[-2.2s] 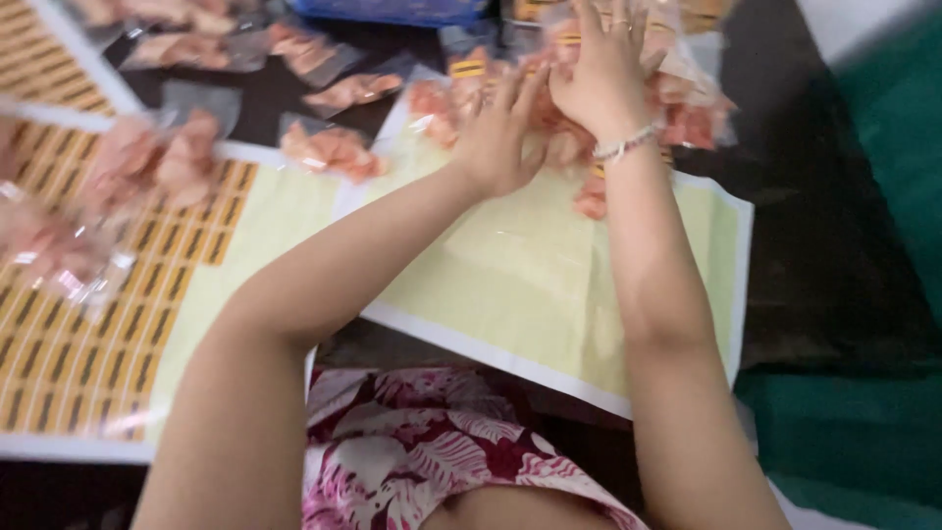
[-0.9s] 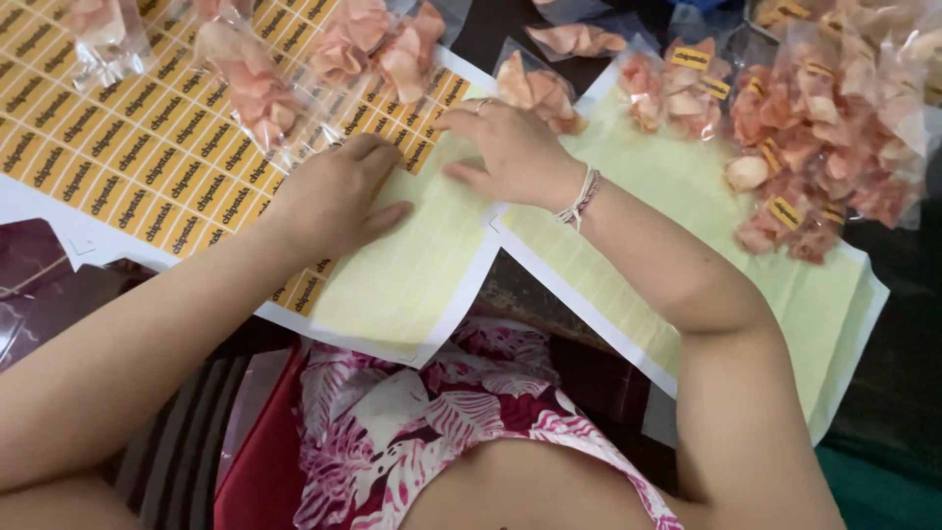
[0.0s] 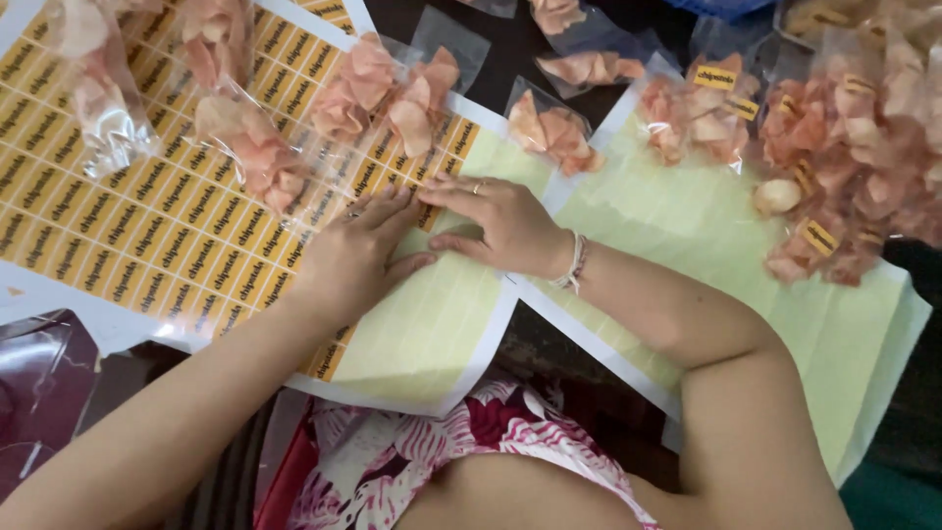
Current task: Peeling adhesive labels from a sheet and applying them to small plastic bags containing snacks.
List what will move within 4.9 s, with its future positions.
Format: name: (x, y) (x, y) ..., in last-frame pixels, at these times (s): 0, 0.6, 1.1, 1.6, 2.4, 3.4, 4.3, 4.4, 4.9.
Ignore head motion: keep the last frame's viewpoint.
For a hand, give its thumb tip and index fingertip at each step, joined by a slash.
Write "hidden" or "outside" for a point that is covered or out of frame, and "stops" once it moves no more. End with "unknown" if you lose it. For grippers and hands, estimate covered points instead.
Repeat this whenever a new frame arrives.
yellow chipstela label: (428, 212) (428, 212) (428, 212) (428, 212) (428, 212) (438, 191) (435, 220) (451, 182) (528, 79)
left hand: (431, 257)/(418, 204) (429, 253)/(418, 210) (426, 244)/(416, 217) (428, 236)/(413, 227) (425, 236)/(409, 223) (407, 217)/(412, 208) (420, 230)/(411, 213) (425, 238)/(404, 206) (426, 232)/(406, 206)
right hand: (428, 245)/(419, 196) (426, 248)/(427, 206) (428, 240)/(435, 216) (428, 235)/(431, 225) (426, 226)/(426, 222) (444, 205)/(445, 188) (460, 218)/(457, 219) (477, 178)/(473, 178) (538, 165)/(549, 79)

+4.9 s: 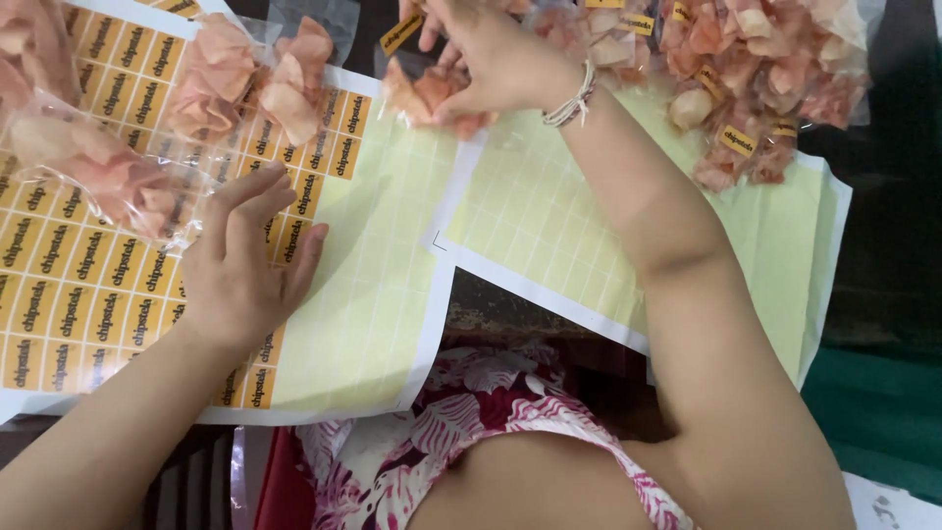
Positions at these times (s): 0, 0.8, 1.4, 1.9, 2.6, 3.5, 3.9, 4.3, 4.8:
small clear bag of pink chips: (431, 96) (369, 217) (336, 167) (329, 181) (344, 236) (345, 222) (349, 231) (353, 235) (355, 237)
yellow chipstela label: (402, 34) (347, 120) (405, 5) (358, 83) (341, 145) (330, 207) (335, 220) stops
left hand: (317, 220)/(283, 195) (332, 236)/(314, 218) (309, 220)/(275, 208) (343, 248)/(310, 204) (342, 251)/(266, 158) (348, 265)/(261, 160) (354, 269)/(270, 157) (325, 233)/(273, 164) (324, 228)/(271, 164)
right hand: (434, 124)/(416, 25) (367, 220)/(349, 103) (408, 18)/(409, 16) (359, 96)/(362, 95) (333, 139)/(335, 134) (329, 213)/(341, 213) (333, 224)/(343, 222) stops

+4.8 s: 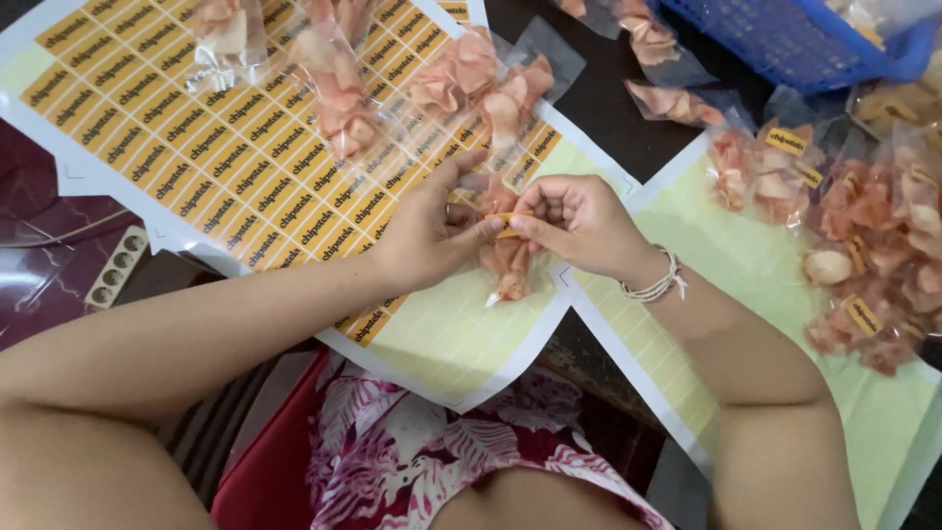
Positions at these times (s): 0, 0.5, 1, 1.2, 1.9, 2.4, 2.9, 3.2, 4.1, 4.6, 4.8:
left hand: (500, 221)/(481, 153) (499, 225)/(484, 154) (499, 225)/(484, 157) (494, 226)/(483, 158) (478, 223)/(481, 153) (493, 220)/(471, 142) (499, 226)/(475, 138) (494, 227)/(482, 147) (494, 222)/(500, 170) (502, 220)/(511, 198) (505, 218)/(514, 198)

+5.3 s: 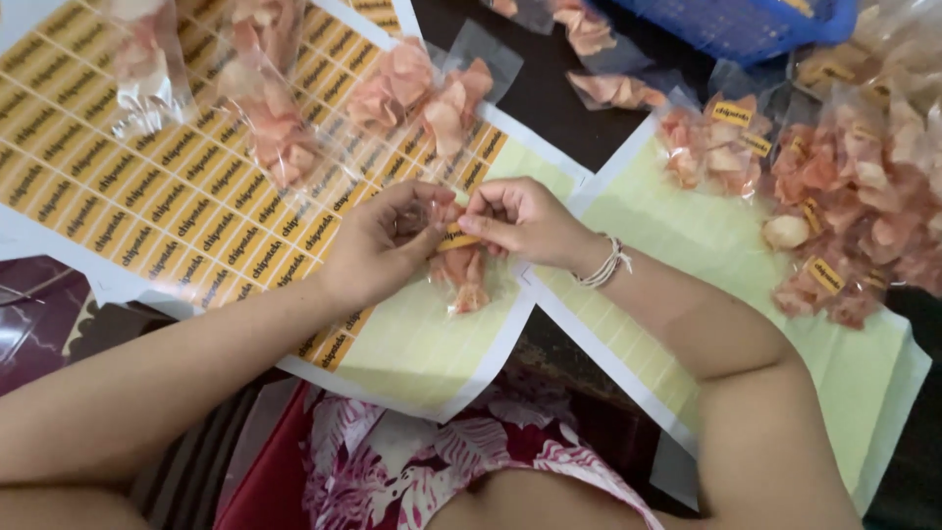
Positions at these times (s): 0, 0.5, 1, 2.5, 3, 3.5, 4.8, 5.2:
left hand: (441, 227)/(452, 202) (459, 230)/(452, 209) (457, 232)/(451, 209) (456, 228)/(451, 207) (462, 234)/(456, 210) (449, 227)/(443, 219) (446, 255)/(445, 204) (438, 255)/(442, 214)
right hand: (462, 223)/(467, 232) (458, 232)/(464, 238) (457, 233)/(467, 241) (457, 230)/(469, 237) (458, 235)/(467, 187) (462, 233)/(469, 188) (468, 252)/(455, 185) (471, 246)/(458, 194)

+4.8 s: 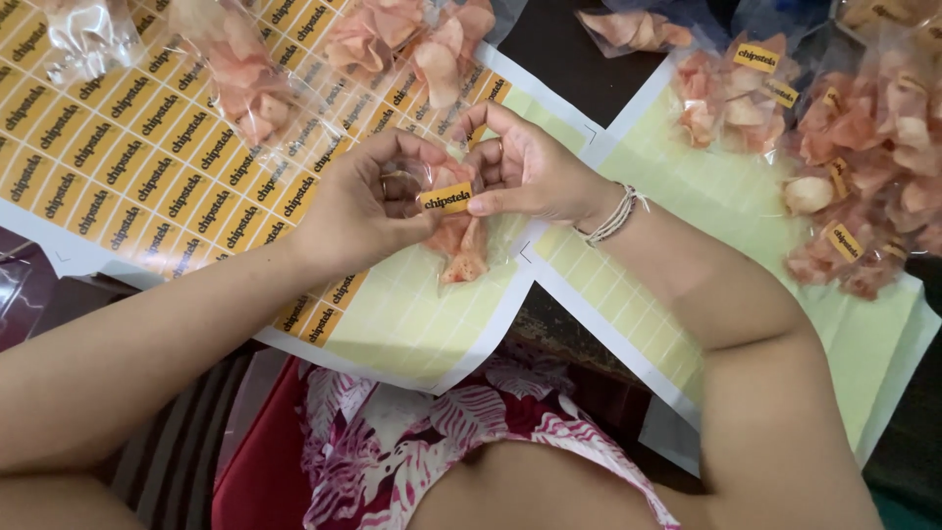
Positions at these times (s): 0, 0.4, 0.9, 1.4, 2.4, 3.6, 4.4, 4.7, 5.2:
left hand: (441, 216)/(440, 159) (432, 217)/(436, 171) (453, 208)/(439, 171) (438, 217)/(444, 162) (456, 216)/(445, 166) (429, 221)/(445, 169) (451, 195)/(452, 175) (438, 195)/(450, 173) (440, 205)/(443, 171)
right hand: (465, 214)/(451, 137) (469, 207)/(454, 147) (452, 205)/(453, 154) (463, 208)/(447, 145) (455, 193)/(448, 155) (465, 214)/(440, 152) (451, 196)/(438, 158) (454, 197)/(434, 163) (470, 199)/(438, 156)

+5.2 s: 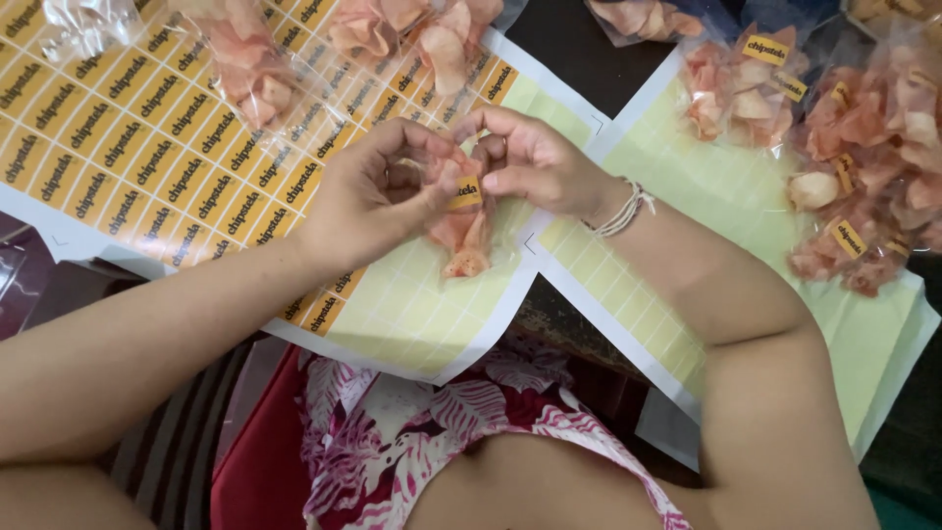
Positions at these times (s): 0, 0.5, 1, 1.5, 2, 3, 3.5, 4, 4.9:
small clear bag of pink chips: (462, 212) (463, 214) (472, 214) (477, 215) (483, 217) (497, 238) (499, 260) (503, 285) (654, 214)
yellow chipstela label: (462, 191) (452, 187) (460, 189) (464, 191) (471, 192) (489, 220) (492, 246) (499, 274) (662, 198)
left hand: (448, 188)/(452, 153) (466, 199)/(451, 152) (471, 205)/(457, 154) (473, 205)/(456, 160) (483, 211)/(467, 169) (472, 228)/(486, 184) (488, 262)/(457, 170) (488, 286)/(475, 211) (465, 245)/(461, 185)
right hand: (478, 183)/(446, 139) (464, 203)/(451, 137) (478, 201)/(461, 135) (477, 210)/(462, 151) (472, 209)/(472, 161) (503, 237)/(503, 179) (518, 270)/(523, 210) (511, 301)/(519, 236) (676, 223)/(694, 193)

